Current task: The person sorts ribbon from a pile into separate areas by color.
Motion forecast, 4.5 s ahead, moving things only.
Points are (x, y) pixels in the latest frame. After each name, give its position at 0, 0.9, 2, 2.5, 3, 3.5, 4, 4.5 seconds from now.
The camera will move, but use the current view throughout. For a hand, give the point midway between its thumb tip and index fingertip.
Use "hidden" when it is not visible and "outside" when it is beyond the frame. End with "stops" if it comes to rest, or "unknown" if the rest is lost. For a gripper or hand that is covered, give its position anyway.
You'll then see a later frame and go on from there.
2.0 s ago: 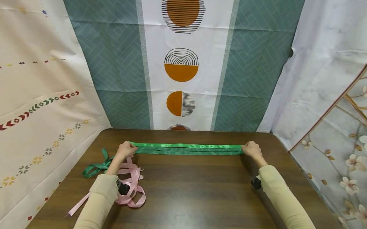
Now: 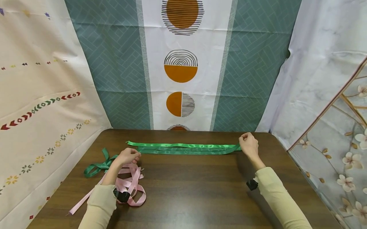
left hand: (138, 156) (139, 160) (138, 159) (172, 154) (173, 152) (157, 147) (144, 151) (135, 151)

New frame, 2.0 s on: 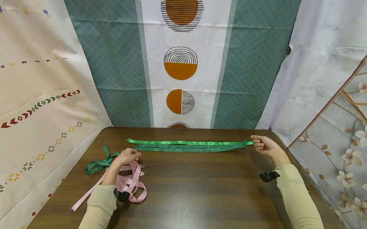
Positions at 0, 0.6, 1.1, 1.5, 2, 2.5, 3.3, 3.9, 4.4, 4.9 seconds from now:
dark green ribbon: (103, 163) (103, 163) (103, 163) (103, 163) (103, 163) (103, 163) (112, 157) (114, 155) (141, 143) (173, 145)
left hand: (138, 157) (173, 152) (173, 150) (157, 145) (144, 149) (135, 149) (108, 156) (112, 148) (139, 146) (169, 149)
right hand: (251, 138) (249, 146) unknown

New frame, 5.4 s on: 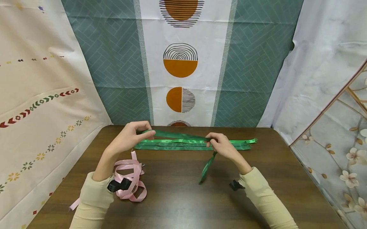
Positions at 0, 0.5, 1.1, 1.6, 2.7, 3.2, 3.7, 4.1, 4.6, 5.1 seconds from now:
dark green ribbon: (178, 135) (191, 147) (193, 153) stops
left hand: (150, 137) (144, 146) (140, 153) (134, 149) (130, 151) (131, 155) (133, 159) (133, 157) (133, 158) (136, 164)
right hand: (205, 141) (239, 148) (246, 157) (252, 151) (247, 151) (241, 149) (236, 147) (232, 143) (226, 145) (215, 150)

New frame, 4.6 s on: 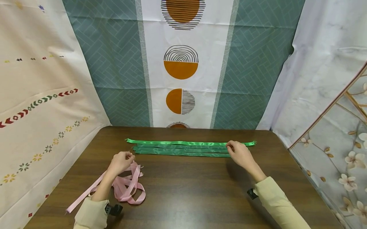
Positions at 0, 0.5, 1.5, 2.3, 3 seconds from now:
pink ribbon: (121, 182) (121, 182) (131, 182) (179, 169) (198, 144)
left hand: (132, 159) (135, 166) (131, 180) (170, 166) (146, 147)
right hand: (226, 147) (215, 152) (202, 158) (174, 164) (241, 146)

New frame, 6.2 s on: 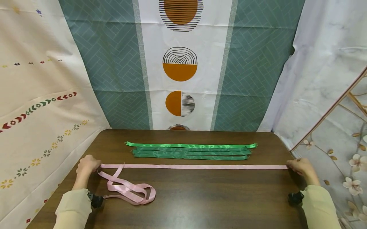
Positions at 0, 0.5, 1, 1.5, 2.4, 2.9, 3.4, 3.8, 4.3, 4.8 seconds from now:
left hand: (94, 165) (96, 162) (95, 161) (95, 157) (104, 156) (112, 161) (117, 165) (125, 169) (135, 172) (137, 172)

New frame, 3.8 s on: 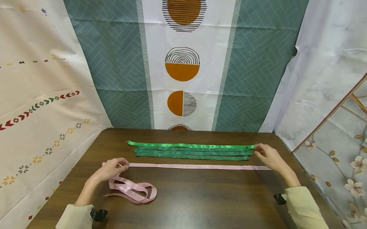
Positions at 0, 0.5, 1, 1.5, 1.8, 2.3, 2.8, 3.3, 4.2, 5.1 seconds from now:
pink ribbon: (139, 188) (139, 188) (139, 188) (139, 188) (139, 188) (139, 188) (150, 186) (155, 179) (173, 167) (186, 167)
left hand: (126, 168) (136, 171) (139, 171) (142, 172) (144, 173) (150, 181) (149, 185) (154, 180) (171, 163) (145, 160)
right hand: (254, 151) (250, 150) (244, 153) (240, 155) (238, 157) (233, 162) (223, 166) (209, 171) (181, 170) (227, 175)

